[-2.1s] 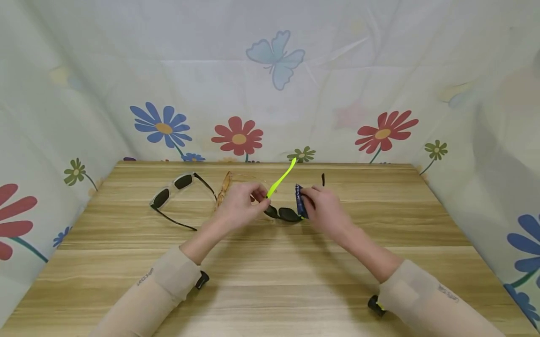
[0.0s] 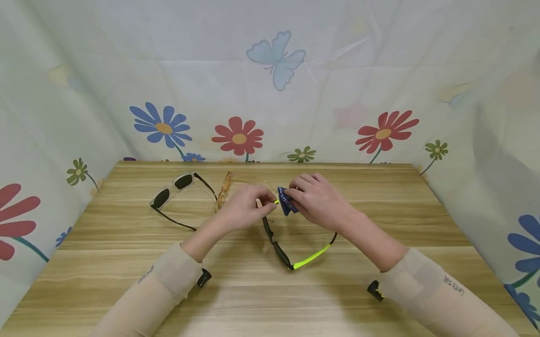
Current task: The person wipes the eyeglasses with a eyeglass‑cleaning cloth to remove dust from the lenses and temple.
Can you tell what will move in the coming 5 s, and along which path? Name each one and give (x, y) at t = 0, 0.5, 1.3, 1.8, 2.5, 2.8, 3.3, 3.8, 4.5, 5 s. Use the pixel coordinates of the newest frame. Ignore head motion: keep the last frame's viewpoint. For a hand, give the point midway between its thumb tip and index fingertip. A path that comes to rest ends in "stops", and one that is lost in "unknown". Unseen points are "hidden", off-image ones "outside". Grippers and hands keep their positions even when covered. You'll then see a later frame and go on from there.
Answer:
black sunglasses with neon yellow temples: (274, 242) (269, 238) (269, 221) (269, 220) (271, 218) (266, 214) (260, 208) (249, 200) (259, 210) (264, 214)
dark blue cleaning cloth: (286, 200) (290, 200) (298, 196) (295, 198) (289, 198) (291, 198) (301, 199) (311, 199) (303, 191) (295, 192)
left hand: (281, 205) (280, 197) (272, 220) (274, 220) (275, 219) (271, 215) (263, 209) (251, 202) (263, 211) (267, 214)
right hand: (291, 198) (296, 198) (304, 195) (302, 195) (297, 195) (299, 196) (308, 197) (317, 196) (308, 189) (300, 191)

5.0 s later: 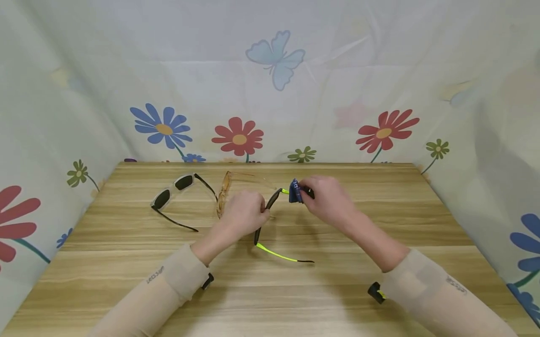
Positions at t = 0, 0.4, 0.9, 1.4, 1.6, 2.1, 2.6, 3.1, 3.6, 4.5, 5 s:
black sunglasses with neon yellow temples: (265, 214) (263, 213) (269, 215) (272, 214) (271, 213) (269, 210) (263, 206) (260, 199) (246, 190) (251, 194) (253, 193)
dark blue cleaning cloth: (295, 192) (297, 193) (292, 198) (293, 197) (293, 197) (295, 198) (304, 197) (308, 194) (320, 195) (297, 205) (288, 209)
left hand: (268, 214) (266, 213) (274, 215) (276, 214) (276, 213) (274, 209) (264, 204) (259, 198) (246, 190) (252, 194) (253, 193)
right hand: (301, 191) (303, 191) (300, 195) (300, 192) (300, 193) (304, 194) (310, 192) (315, 190) (325, 190) (302, 200) (293, 206)

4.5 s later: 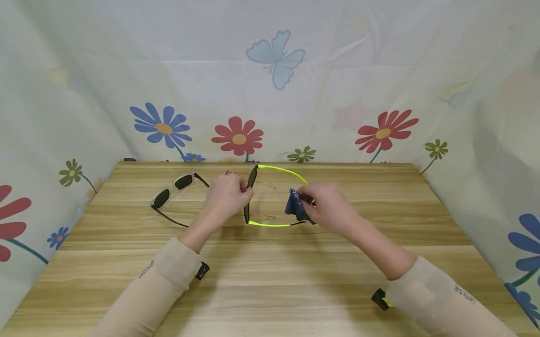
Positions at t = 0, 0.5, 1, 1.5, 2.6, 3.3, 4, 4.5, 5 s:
black sunglasses with neon yellow temples: (250, 194) (253, 192) (256, 193) (259, 192) (263, 190) (260, 191) (252, 189) (249, 190) (254, 192)
dark blue cleaning cloth: (296, 205) (286, 209) (277, 219) (269, 227) (268, 226) (277, 225) (297, 221) (309, 206) (290, 215)
left hand: (251, 194) (252, 193) (254, 194) (257, 194) (263, 192) (261, 191) (254, 189) stops
right hand: (300, 200) (291, 206) (283, 214) (276, 220) (277, 219) (285, 218) (301, 216) (312, 203) (295, 211)

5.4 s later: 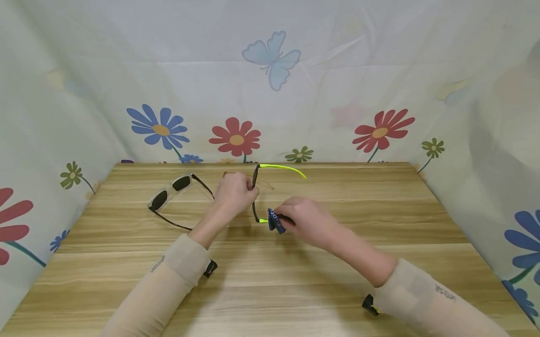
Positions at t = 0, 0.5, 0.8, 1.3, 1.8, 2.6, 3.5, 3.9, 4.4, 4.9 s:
black sunglasses with neon yellow temples: (255, 193) (257, 193) (258, 194) (258, 194) (255, 192) (247, 194) (265, 189) (274, 191) stops
dark blue cleaning cloth: (275, 221) (268, 225) (266, 225) (274, 226) (288, 223) (318, 215) (324, 229) (321, 231) (314, 237) (306, 240)
left hand: (255, 192) (257, 193) (258, 193) (260, 193) (256, 192) (249, 192) (268, 188) (276, 188) (280, 187) (282, 185)
right hand: (280, 218) (272, 221) (272, 222) (280, 219) (291, 217) (321, 213) (331, 226) (326, 229) (321, 232) (312, 239)

